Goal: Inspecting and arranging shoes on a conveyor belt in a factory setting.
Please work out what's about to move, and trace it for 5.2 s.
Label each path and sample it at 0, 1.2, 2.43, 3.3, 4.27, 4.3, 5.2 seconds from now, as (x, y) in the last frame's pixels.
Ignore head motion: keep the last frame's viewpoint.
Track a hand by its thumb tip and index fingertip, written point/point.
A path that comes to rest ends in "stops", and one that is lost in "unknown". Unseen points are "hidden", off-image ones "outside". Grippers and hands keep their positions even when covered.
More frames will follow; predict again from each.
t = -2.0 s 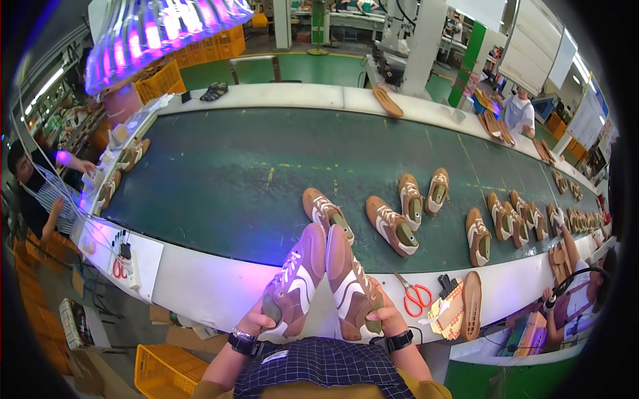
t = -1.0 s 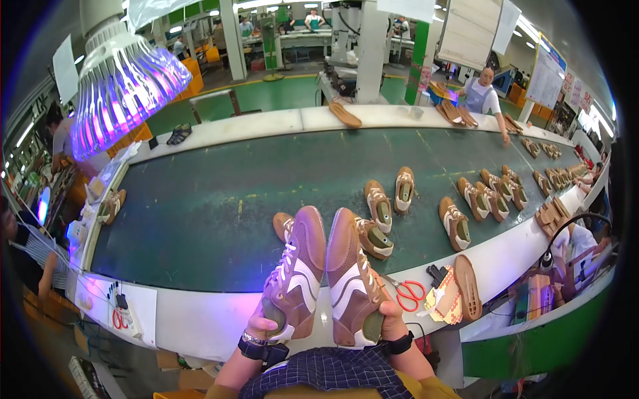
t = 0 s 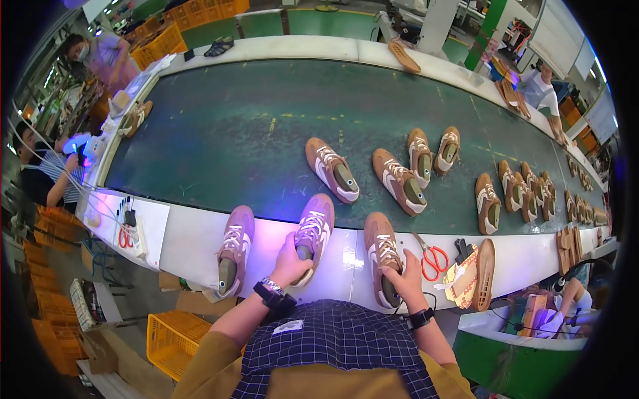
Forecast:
brown sneaker with white laces: (383, 257) (415, 284) stops
brown sneaker with white laces: (310, 237) (401, 252) (403, 256) (397, 241) (395, 245) (395, 245) (391, 251)
brown sneaker with white laces: (332, 170) (327, 164) (351, 240) (360, 239) (353, 242) (353, 242) (350, 249)
left hand: (313, 261)/(296, 234) (351, 188)/(334, 182) (304, 279)/(319, 229) (316, 259)/(332, 224) (338, 271)/(326, 230) (338, 271)/(326, 230) (328, 264)/(339, 239)
right hand: (382, 272)/(403, 251) (418, 272)/(404, 255) (419, 280)/(403, 254) (408, 255)/(401, 225) (404, 253)/(399, 228) (404, 253)/(399, 228) (410, 269)/(382, 244)

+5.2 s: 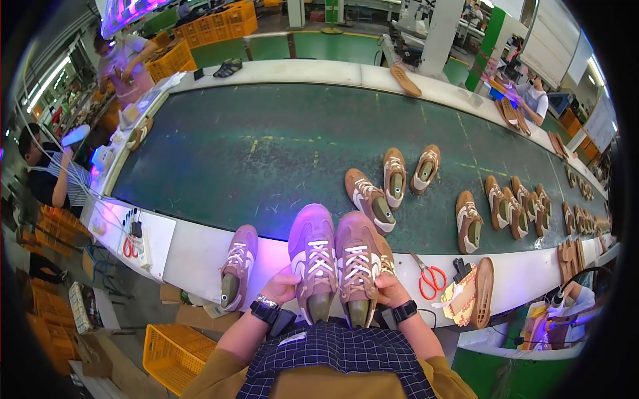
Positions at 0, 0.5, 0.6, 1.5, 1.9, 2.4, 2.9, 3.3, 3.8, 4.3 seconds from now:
brown sneaker with white laces: (357, 267) (399, 254) (403, 254) (405, 260) (409, 261) (392, 270) (379, 285) (375, 290) (373, 283) (347, 116)
brown sneaker with white laces: (313, 262) (302, 249) (303, 249) (315, 253) (316, 255) (317, 269) (313, 269) (317, 250) (240, 160) (239, 152)
left hand: (301, 276)/(314, 255) (288, 251)/(293, 237) (290, 252)/(295, 239) (300, 256)/(305, 247) (299, 255)/(305, 243) (307, 262)/(333, 259) (302, 264)/(328, 262) (294, 255)/(315, 253) (238, 192)/(250, 196) (299, 249)/(306, 250)
right hand: (376, 284)/(353, 261) (411, 255)/(403, 243) (413, 257)/(405, 247) (412, 265)/(404, 257) (417, 266)/(408, 254) (401, 263)/(375, 262) (402, 275)/(368, 281) (396, 300)/(380, 300) (401, 294)/(375, 297) (364, 193)/(378, 190)

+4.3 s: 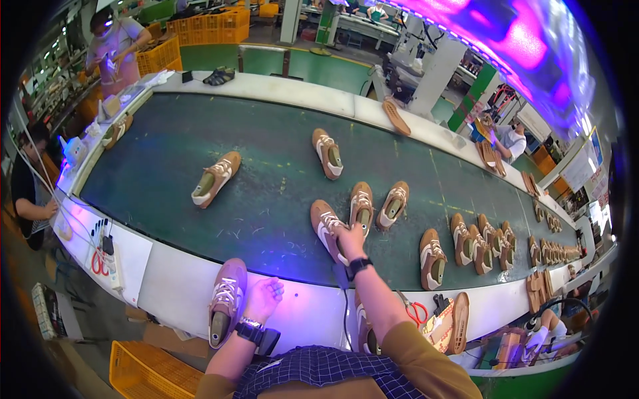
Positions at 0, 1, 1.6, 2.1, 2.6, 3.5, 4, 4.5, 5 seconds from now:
brown sneaker with white laces: (330, 231) (274, 298) (297, 302) (333, 304) (335, 304) (348, 304) (350, 309) (360, 303) (370, 297)
brown sneaker with white laces: (360, 206) (353, 209) (403, 254) (384, 310) (386, 311) (383, 355) stops
left hand: (268, 279)/(275, 280) (261, 305)/(275, 298) (277, 301)/(307, 301) (309, 298)/(337, 310) (315, 306)/(332, 298) (331, 308)/(339, 292) outside unknown
right hand: (335, 228)/(349, 225) (346, 220)/(368, 212) (422, 287)/(405, 268) (397, 343)/(378, 317) (391, 350)/(389, 307) (348, 345)/(361, 292) (350, 340)/(364, 296) (358, 338)/(371, 294) (356, 328)/(385, 286)

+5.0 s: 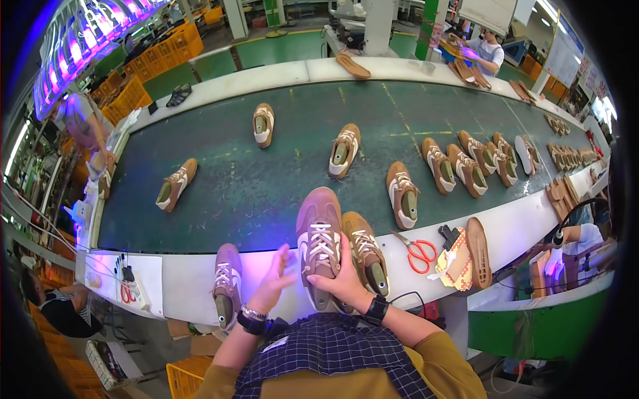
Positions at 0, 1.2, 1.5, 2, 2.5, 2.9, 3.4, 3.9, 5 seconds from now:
brown sneaker with white laces: (319, 245) (314, 260) (316, 261) (319, 260) (320, 260) (313, 251) (290, 254) (300, 260) (296, 270)
left hand: (292, 271)/(281, 242) (301, 244)/(298, 226) (311, 252)/(292, 232) (314, 255)/(297, 232) unknown
right hand: (311, 278)/(340, 232) (337, 248)/(318, 252) (321, 256)/(308, 258) (316, 265)/(305, 263) (317, 266)/(304, 265) (336, 248)/(320, 247) (312, 284)/(312, 260) (308, 307)/(303, 265) (316, 295)/(310, 291)

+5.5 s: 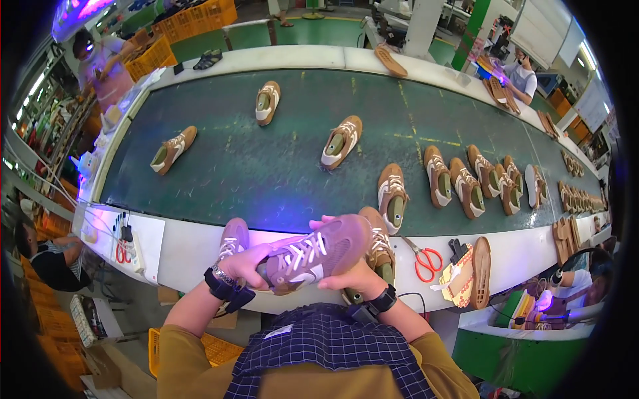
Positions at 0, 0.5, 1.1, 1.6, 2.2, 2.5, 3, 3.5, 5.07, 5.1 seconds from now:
brown sneaker with white laces: (378, 244) (378, 244) (378, 244) (378, 244) (378, 244) (378, 244) (378, 244) (378, 244) (425, 254) (428, 253)
brown sneaker with white laces: (313, 255) (330, 219) (309, 206) (310, 210) (313, 215) (322, 227) (332, 276) (351, 269) (375, 334) (377, 333)
brown sneaker with white laces: (352, 292) (352, 292) (352, 292) (352, 292) (352, 292) (352, 292) hidden hidden (390, 265) (392, 263)
left hand: (268, 290)/(304, 243) (281, 207)/(317, 201) (286, 181)/(307, 177) (289, 189)/(307, 184) (291, 196)/(311, 191) (298, 206)/(317, 201) (321, 238)/(350, 242) (281, 249)/(341, 199) (386, 363)/(402, 340) (386, 363)/(406, 337)
right hand: (321, 285)/(325, 221) (307, 245)/(365, 198) (349, 261)/(359, 236) (353, 258)/(358, 241) (358, 258)/(360, 244) (363, 247)/(365, 232) (374, 227)/(358, 225) (370, 266)/(349, 289) (382, 306)/(374, 316) (382, 306)/(372, 314)

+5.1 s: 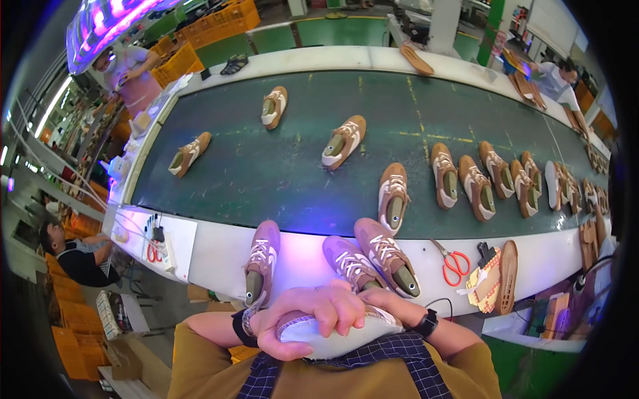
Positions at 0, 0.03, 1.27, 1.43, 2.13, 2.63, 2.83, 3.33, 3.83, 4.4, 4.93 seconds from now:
brown sneaker with white laces: (386, 256) (388, 256) (453, 275) stops
brown sneaker with white laces: (334, 330) (336, 329) (346, 341) (351, 329) (381, 286) (402, 242) (387, 226) (399, 238) (384, 250) (340, 277) (326, 287)
brown sneaker with white laces: (351, 263) (353, 262) (383, 280) (383, 280) (383, 280) (383, 280) (383, 280) (383, 280) (387, 284) stops
left hand: (309, 354)/(329, 336) (309, 355)/(333, 335) (323, 367)/(339, 355) (319, 354)/(339, 339) (341, 209)/(408, 234) (401, 278)/(381, 210) (381, 238)/(388, 211) (382, 224)/(403, 218) (363, 259)/(376, 248) (323, 282)/(336, 274) (310, 291)/(321, 283)
right hand: (362, 306)/(355, 314) (361, 306)/(353, 312) (373, 309)/(358, 319) (376, 303)/(361, 308) (387, 285)/(370, 285) (432, 257)/(419, 246) (406, 282)/(421, 260) (390, 306)/(416, 240) (382, 307)/(391, 255) (400, 290)/(405, 268) (400, 310)/(412, 282)

